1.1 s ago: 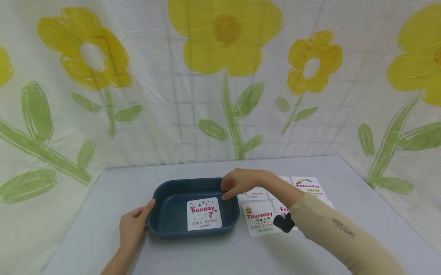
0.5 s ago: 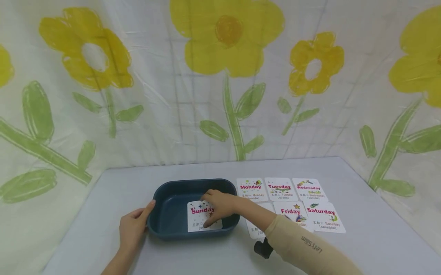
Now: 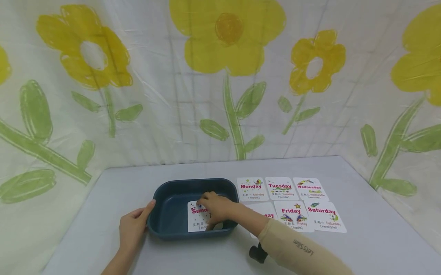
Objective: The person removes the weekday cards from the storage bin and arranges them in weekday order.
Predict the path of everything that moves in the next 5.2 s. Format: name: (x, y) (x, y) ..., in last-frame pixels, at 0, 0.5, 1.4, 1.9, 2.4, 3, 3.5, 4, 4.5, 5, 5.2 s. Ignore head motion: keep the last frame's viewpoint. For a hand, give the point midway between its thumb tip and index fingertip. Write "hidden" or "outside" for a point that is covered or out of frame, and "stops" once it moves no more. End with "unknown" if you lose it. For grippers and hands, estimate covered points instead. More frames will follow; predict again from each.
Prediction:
white Sunday flashcard: (203, 215) (203, 216) (199, 217) (198, 218) (197, 216) (197, 216) (197, 217) (194, 218) (191, 219) (195, 218) (196, 216)
right hand: (198, 218) (198, 217) (191, 217) (192, 219) (190, 218) (191, 214) (188, 217) (186, 218) (185, 219) (189, 218) (190, 216)

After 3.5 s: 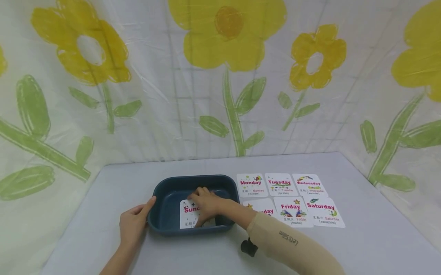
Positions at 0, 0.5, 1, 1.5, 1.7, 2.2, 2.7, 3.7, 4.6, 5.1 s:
white Sunday flashcard: (196, 213) (194, 214) (191, 215) (194, 215) (196, 212) (202, 206) (216, 200) (264, 222) (272, 255) (273, 254)
right hand: (188, 213) (186, 215) (185, 215) (189, 215) (190, 213) (196, 207) (212, 201) (261, 225) (265, 258) (267, 257)

